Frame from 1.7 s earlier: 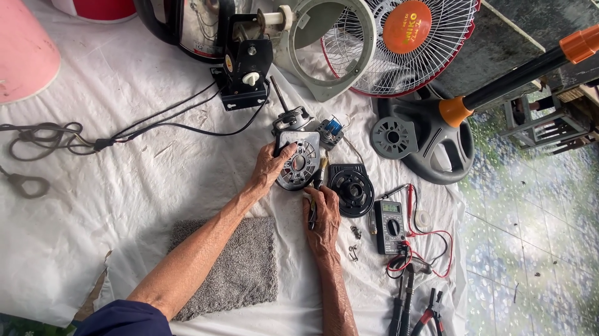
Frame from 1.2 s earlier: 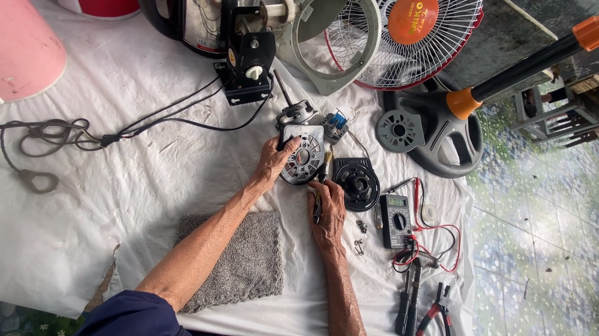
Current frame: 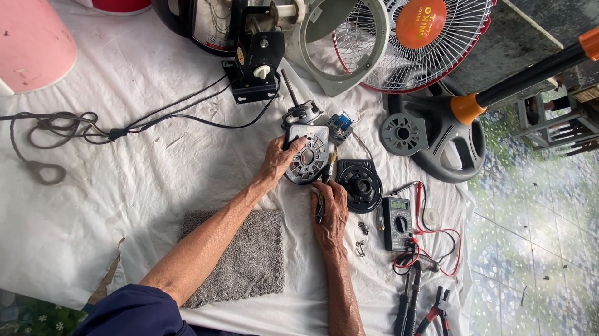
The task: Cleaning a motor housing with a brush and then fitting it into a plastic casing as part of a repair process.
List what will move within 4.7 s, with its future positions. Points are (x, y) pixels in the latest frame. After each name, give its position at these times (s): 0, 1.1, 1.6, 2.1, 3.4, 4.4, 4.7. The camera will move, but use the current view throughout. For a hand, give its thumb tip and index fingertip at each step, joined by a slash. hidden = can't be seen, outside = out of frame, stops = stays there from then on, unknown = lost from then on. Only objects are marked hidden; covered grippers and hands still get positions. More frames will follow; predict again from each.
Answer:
small black-handled paintbrush: (326, 181) (326, 182) (325, 182) (334, 188) (312, 181) stops
right hand: (312, 194)/(314, 185) (311, 195)/(312, 186) (310, 195)/(311, 186) (321, 195)/(324, 186) (306, 201)/(297, 191) (296, 196)/(294, 180) (296, 196)/(293, 179)

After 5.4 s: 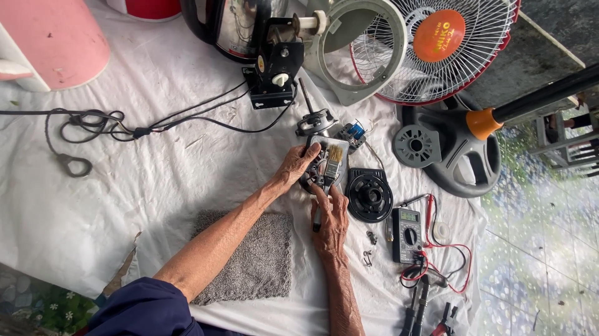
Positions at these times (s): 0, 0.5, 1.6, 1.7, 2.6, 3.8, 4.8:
gray vented motor housing cover: (324, 165) (325, 165) (327, 164) (326, 164) (325, 191) (343, 177) (335, 171)
small black-handled paintbrush: (327, 184) (328, 185) (321, 184) (321, 183) (370, 194) (372, 205) (380, 196)
left hand: (321, 145)/(317, 162) (322, 144)/(317, 163) (323, 144)/(318, 164) (325, 143)/(320, 164) (325, 161)/(326, 178) (328, 181)/(339, 162) (329, 178)/(334, 163)
right hand: (315, 199)/(312, 185) (314, 200)/(313, 186) (307, 201)/(304, 188) (306, 201)/(304, 187) (347, 199)/(365, 188) (366, 196)/(371, 193) (356, 201)/(370, 193)

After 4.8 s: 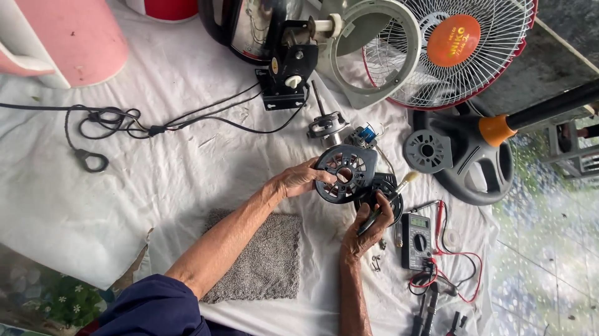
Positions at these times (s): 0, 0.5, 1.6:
small black-handled paintbrush: (388, 200) (349, 188) (365, 193)
right hand: (365, 204)/(379, 196) (332, 202)/(338, 189) (371, 207)/(367, 194)

